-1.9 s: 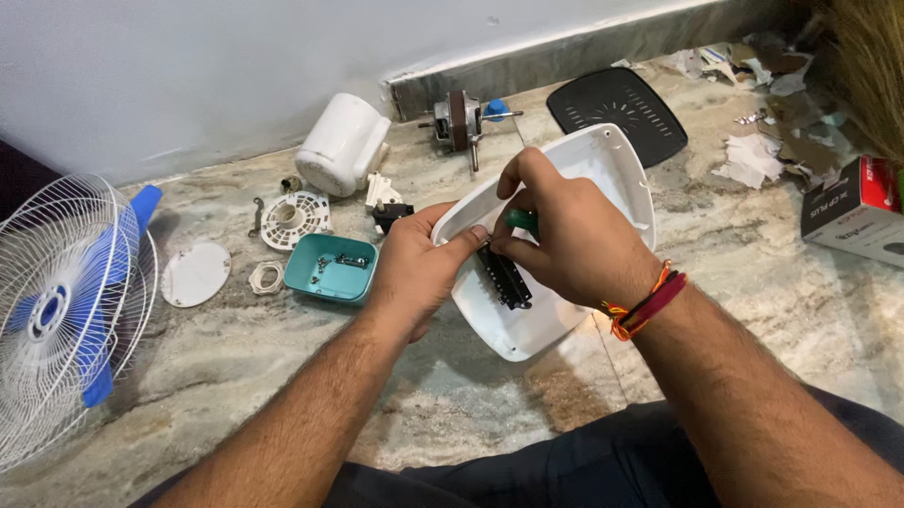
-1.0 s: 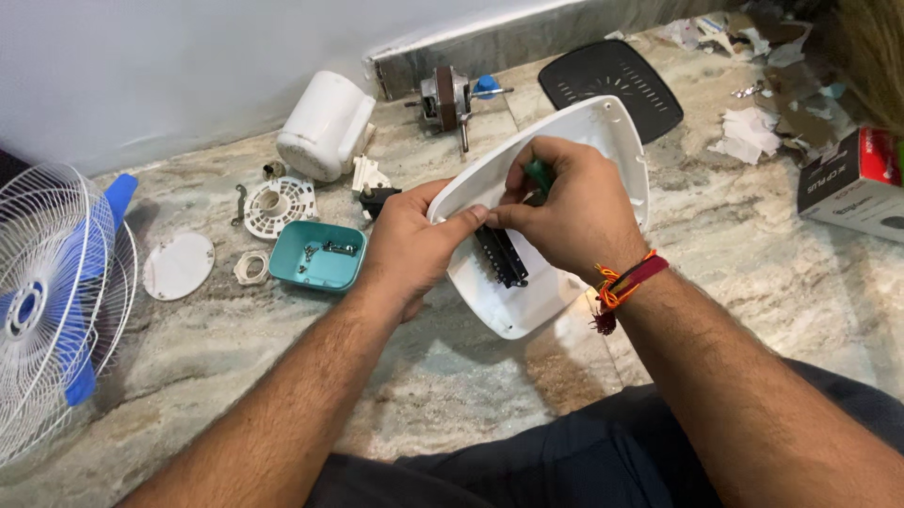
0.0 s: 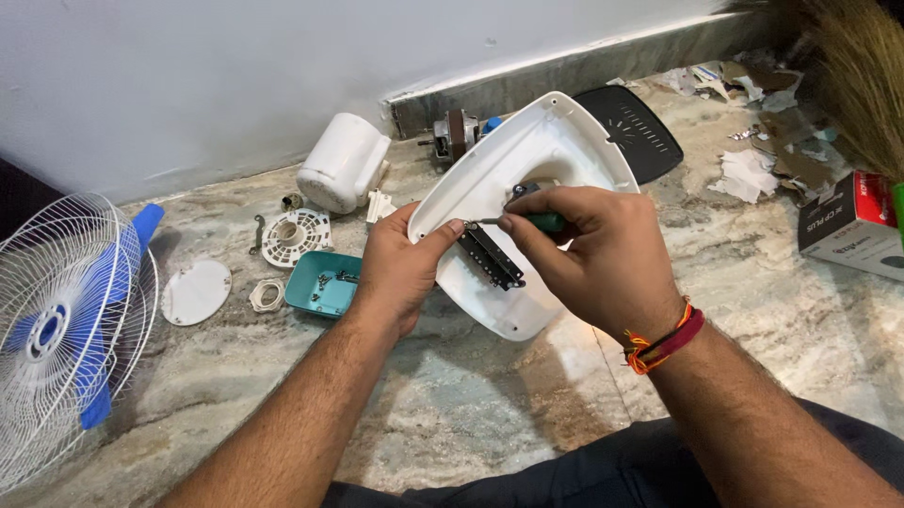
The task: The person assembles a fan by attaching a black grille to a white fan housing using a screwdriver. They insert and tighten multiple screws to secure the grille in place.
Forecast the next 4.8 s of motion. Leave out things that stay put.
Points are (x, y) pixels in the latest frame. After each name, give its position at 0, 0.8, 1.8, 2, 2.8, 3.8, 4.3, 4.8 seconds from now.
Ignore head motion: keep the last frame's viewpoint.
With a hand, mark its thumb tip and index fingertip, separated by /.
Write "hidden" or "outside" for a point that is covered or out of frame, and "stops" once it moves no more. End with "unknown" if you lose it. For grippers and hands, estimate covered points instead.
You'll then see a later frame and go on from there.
white plastic fan base: (520, 212) (522, 201) (525, 222) (521, 221) (519, 226) (505, 231) stops
green-handled screwdriver: (525, 222) (513, 229) (508, 247) (499, 243) (518, 250) (499, 268) stops
left hand: (459, 223)/(458, 208) (458, 222)/(459, 209) (474, 234)/(472, 215) (475, 236)/(467, 207) (475, 250)/(470, 221) (465, 250)/(461, 221) stops
right hand: (510, 224)/(514, 211) (498, 240)/(501, 224) (508, 257)/(523, 260) (505, 250)/(526, 272) (511, 253)/(529, 242) (492, 281)/(515, 272) (493, 276)/(512, 272) (497, 271)/(510, 269)

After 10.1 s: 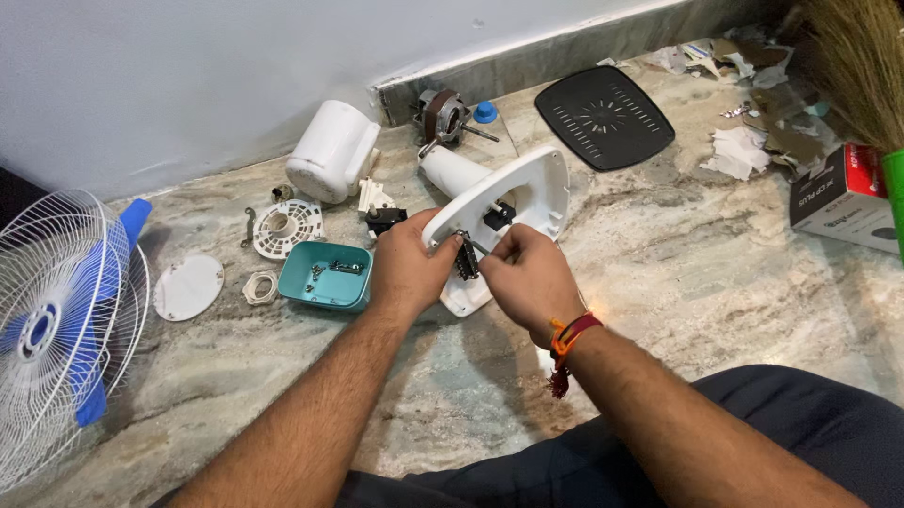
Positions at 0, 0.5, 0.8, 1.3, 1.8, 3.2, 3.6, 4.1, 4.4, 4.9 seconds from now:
green-handled screwdriver: (482, 251) (490, 253) (483, 247) (482, 248) (482, 247) (486, 244) (482, 245) (487, 244) (487, 242) (501, 237)
right hand: (486, 263)/(494, 267) (490, 262)/(499, 261) (490, 243)/(492, 253) (491, 239)/(500, 246) (490, 242)/(497, 250) (493, 251)/(497, 249) (487, 239)/(501, 239) (498, 245)/(513, 241) (497, 240)/(500, 251) (509, 237)/(508, 244)

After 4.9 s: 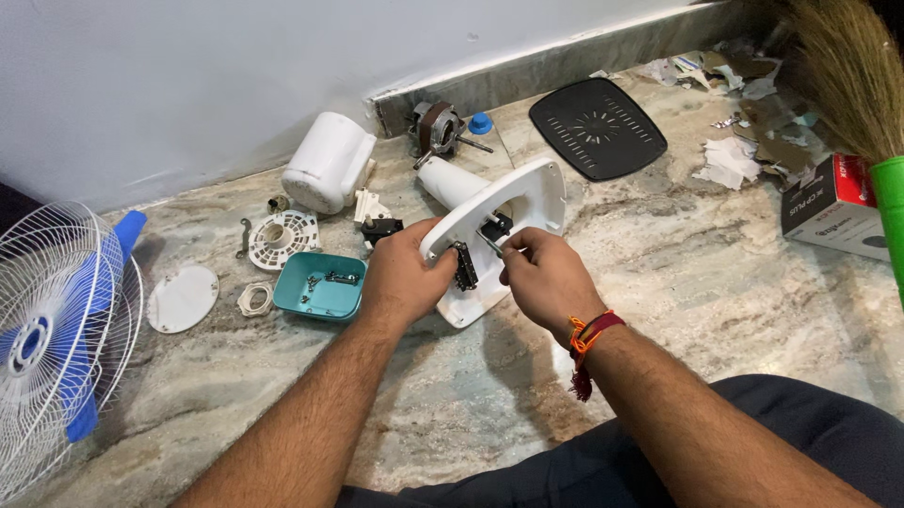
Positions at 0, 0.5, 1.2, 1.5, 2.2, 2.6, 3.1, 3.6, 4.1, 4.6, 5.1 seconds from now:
green-handled screwdriver: (496, 248) (482, 256) (500, 256) (494, 247) (493, 252) (487, 255) (498, 255) (477, 263) stops
left hand: (454, 254)/(448, 223) (448, 243)/(445, 224) (446, 246)/(445, 225) (449, 260)/(444, 229) (455, 264)/(447, 236) (451, 251)/(445, 238) (447, 252)/(443, 237) (448, 251)/(457, 234) stops
right hand: (504, 249)/(503, 255) (493, 261)/(485, 260) (485, 258)/(490, 243) (479, 251)/(482, 242) (485, 273)/(472, 268) (471, 278)/(464, 263) (498, 271)/(495, 246) (483, 271)/(481, 264) (485, 270)/(481, 264) (477, 267)/(476, 261) (476, 267)/(482, 266)

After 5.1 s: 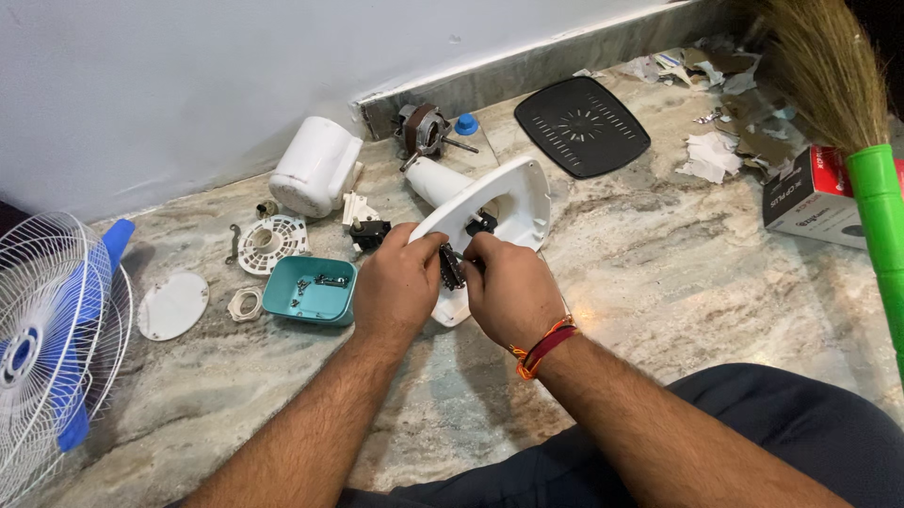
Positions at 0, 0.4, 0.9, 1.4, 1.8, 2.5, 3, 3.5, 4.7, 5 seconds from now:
white plastic fan base: (479, 226) (481, 224) (480, 224) (479, 223) (481, 221) (481, 221) (481, 222) (479, 220) (502, 240) (523, 245)
green-handled screwdriver: (462, 258) (468, 265) (464, 260) (465, 259) (477, 261) (470, 259) (469, 261) (476, 241) (553, 184) (585, 179)
left hand: (437, 250)/(443, 238) (439, 253)/(447, 237) (437, 254)/(446, 239) (432, 254)/(446, 236) (436, 254)/(447, 237) (439, 252)/(445, 238) (440, 251)/(445, 239) (446, 249)/(451, 225) (493, 281)/(473, 218) (506, 301)/(481, 217)
right hand: (464, 265)/(470, 264) (459, 269)/(476, 265) (465, 256)/(478, 261) (465, 258)/(466, 273) (475, 265)/(474, 262) (473, 267)/(475, 266) (469, 265)/(477, 267) (483, 239)/(486, 259) (539, 216)/(537, 162) (565, 192)/(572, 178)

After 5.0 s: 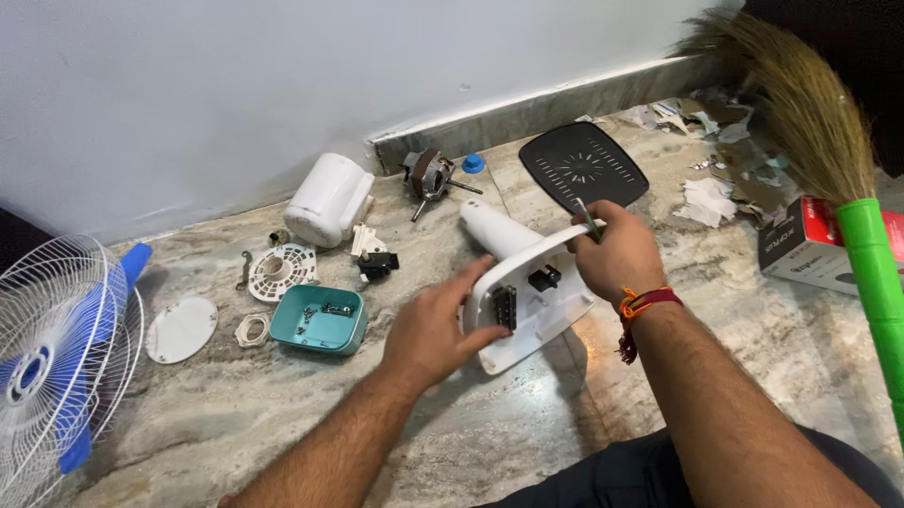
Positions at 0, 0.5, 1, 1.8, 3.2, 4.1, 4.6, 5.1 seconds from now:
white plastic fan base: (530, 285) (519, 267) (522, 245) (531, 239) stops
green-handled screwdriver: (590, 226) (586, 228) (592, 215) (468, 324) (459, 311) (436, 318) (434, 293) (434, 293)
teal tub of screws: (319, 319) (319, 319) (319, 319) (331, 318) (374, 334) (330, 332) stops
left hand: (512, 341)/(491, 258) (446, 284)/(432, 273) (454, 315)/(437, 246) (350, 348)/(345, 268) (372, 362)/(365, 293) (294, 322)/(305, 302) (331, 274)/(324, 261) (427, 270)/(402, 216)
right hand: (571, 237)/(578, 224) (557, 234)/(570, 225) (568, 219)/(586, 195) (483, 335)/(449, 315) (478, 354)/(476, 330) (445, 372)/(433, 313) (484, 265)/(482, 252) (583, 248)/(591, 211)

